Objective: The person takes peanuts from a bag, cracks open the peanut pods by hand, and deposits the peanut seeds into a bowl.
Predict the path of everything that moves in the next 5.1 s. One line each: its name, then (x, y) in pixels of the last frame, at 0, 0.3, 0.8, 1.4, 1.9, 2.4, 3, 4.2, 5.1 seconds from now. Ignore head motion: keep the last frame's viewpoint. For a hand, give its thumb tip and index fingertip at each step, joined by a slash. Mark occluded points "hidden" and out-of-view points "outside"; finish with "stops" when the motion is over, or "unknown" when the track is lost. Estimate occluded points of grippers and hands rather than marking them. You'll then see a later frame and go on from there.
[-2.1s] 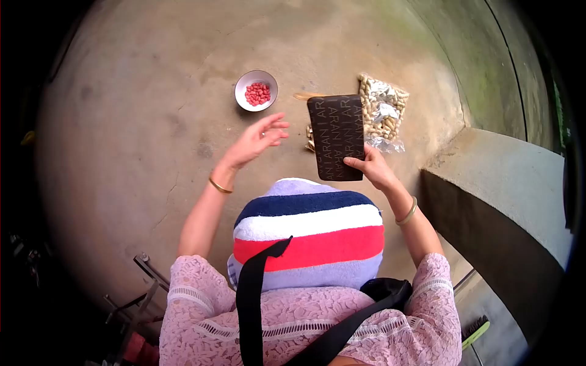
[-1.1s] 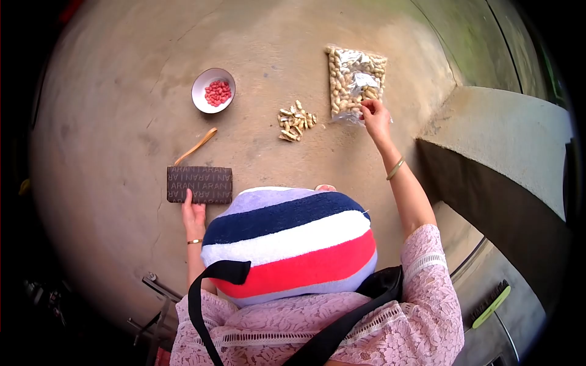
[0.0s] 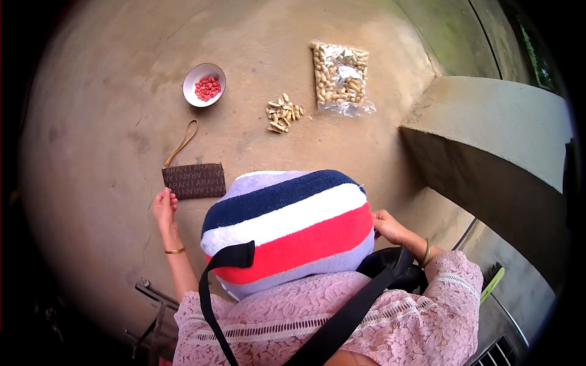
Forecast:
left hand: (165, 188)/(169, 191) (232, 354)/(246, 337) outside outside (258, 346)/(266, 319) (302, 339)/(340, 352) (233, 151)/(235, 142) (274, 128)/(278, 124) (275, 134)/(281, 136)
right hand: (366, 218)/(365, 229) (378, 249)/(376, 257) (383, 273)/(374, 276) (392, 269)/(383, 272) (396, 289)/(390, 297) (392, 314)/(386, 317) (354, 95)/(351, 95) (283, 135)/(285, 127) (276, 149)/(273, 129)

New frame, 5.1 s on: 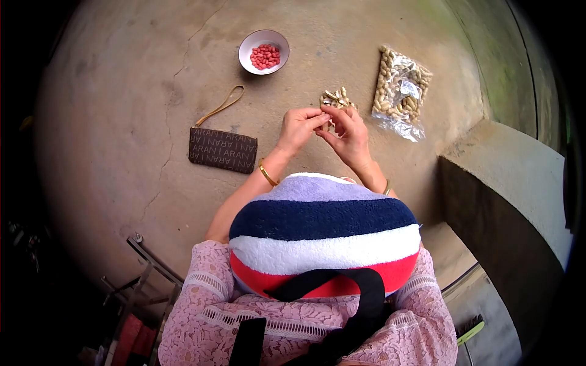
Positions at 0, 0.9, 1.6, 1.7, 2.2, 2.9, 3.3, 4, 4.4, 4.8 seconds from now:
right hand: (322, 131)/(326, 110) (322, 133)/(328, 115) (322, 132)/(328, 116) (323, 132)/(329, 116) (326, 133)/(330, 118) (330, 130)/(334, 118) (329, 128)/(330, 116) (326, 130)/(327, 118) (334, 126)/(334, 116) (331, 126)/(331, 116)

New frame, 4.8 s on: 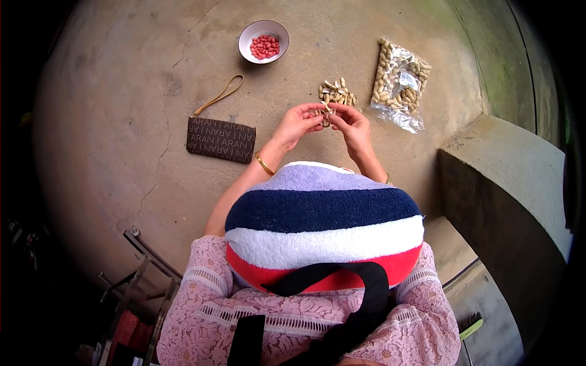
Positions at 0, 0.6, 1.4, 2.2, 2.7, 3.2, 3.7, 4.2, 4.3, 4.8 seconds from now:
peanut pod: hidden hidden hidden hidden hidden hidden (327, 121) (312, 119) (311, 120) (309, 125)
left hand: (322, 116)/(325, 108) (315, 116)/(324, 115) (260, 38)/(268, 39) (283, 92)/(288, 90) (288, 95)/(295, 94) (294, 97)/(300, 95) (322, 110)/(328, 110) (309, 107)/(318, 106) (309, 108)/(317, 107) (311, 112)/(311, 112)
right hand: (331, 116)/(330, 106) (330, 116)/(327, 109) (384, 107)/(385, 103) (390, 101)/(385, 97) (389, 101)/(394, 96) (405, 104)/(402, 102) (329, 127)/(329, 122) (367, 204)/(366, 204) (367, 195)/(367, 201) (370, 186)/(371, 197)

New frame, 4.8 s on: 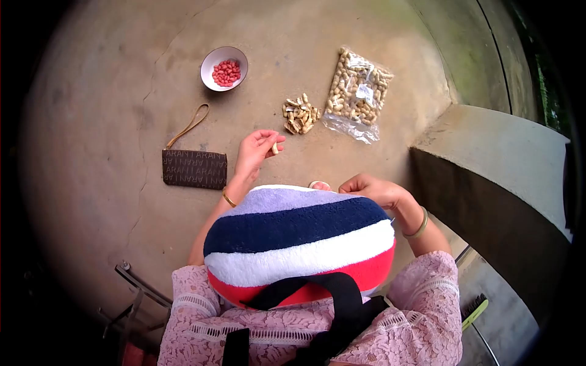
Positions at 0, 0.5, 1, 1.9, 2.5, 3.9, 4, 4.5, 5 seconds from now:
peanut pod: (275, 147) (278, 145) (284, 137) (288, 139) (286, 136) stops
left hand: (275, 134)/(275, 134) (276, 132)/(278, 130) (281, 132)/(281, 126) (284, 135)/(283, 132) (286, 139)/(287, 137) (290, 144)/(287, 157) (290, 144)/(289, 157) (286, 140)/(292, 148) (286, 140)/(286, 140)
right hand: (338, 200)/(342, 209) (328, 203)/(331, 215) (283, 142)/(286, 142) (280, 149)/(285, 131) (282, 151)/(287, 129) (288, 146)/(293, 128) (287, 149)/(291, 127) (285, 150)/(288, 128) (290, 142)/(292, 129)

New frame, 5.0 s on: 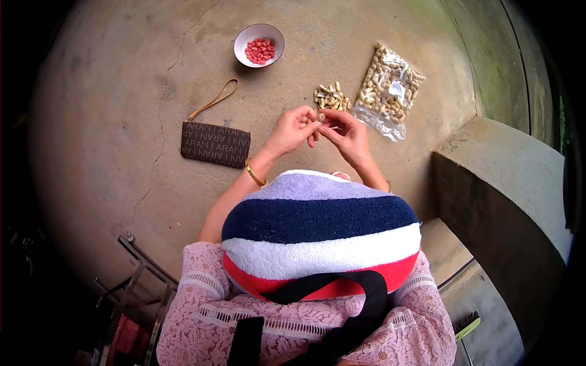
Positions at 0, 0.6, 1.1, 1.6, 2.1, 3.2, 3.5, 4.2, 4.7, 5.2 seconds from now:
peanut pod: (320, 118) (323, 120) (323, 121) (323, 120) (319, 126) (327, 124) (318, 134) (321, 135) (327, 127) (322, 122)
left hand: (319, 124)/(318, 123) (321, 122)/(323, 125) (323, 126)/(323, 126) (320, 119)/(326, 122) (316, 112)/(331, 118) (318, 129)/(325, 126) (321, 136)/(330, 134) (320, 136)/(322, 137) (319, 127)/(327, 121) (312, 121)/(324, 117)
right hand: (322, 127)/(324, 114) (329, 121)/(327, 116) (327, 124)/(326, 118) (328, 123)/(328, 117) (321, 131)/(323, 121) (335, 121)/(334, 115) (323, 132)/(324, 129) (325, 136)/(329, 136) (330, 129)/(335, 129) (325, 131)/(329, 130)

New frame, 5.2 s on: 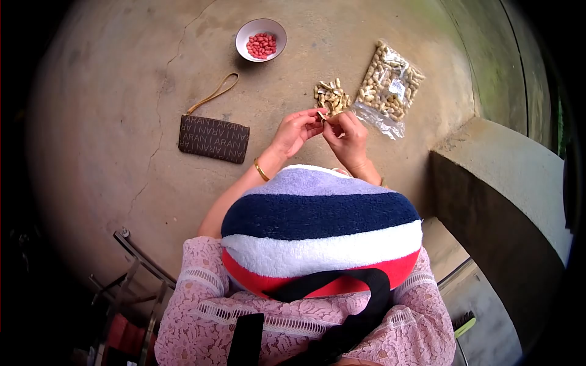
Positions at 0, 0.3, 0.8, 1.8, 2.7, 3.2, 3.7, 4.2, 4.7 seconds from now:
peanut pod: hidden hidden hidden hidden hidden (337, 107) (328, 113) (327, 121) (325, 122)
left hand: (313, 115)/(324, 112) (305, 112)/(317, 109) (259, 49)/(270, 48) (257, 48)/(268, 45) (284, 84)/(292, 82) (328, 108)/(332, 111) (327, 115)/(326, 116) (323, 118)/(326, 120) (323, 120)/(324, 115)
right hand: (326, 125)/(330, 124) (338, 116)/(337, 116) (346, 115)/(344, 112) (391, 113)/(390, 111) (391, 104)/(391, 106) (340, 111)/(337, 104) (330, 120)/(330, 108) (322, 129)/(323, 111) (324, 127)/(324, 112)

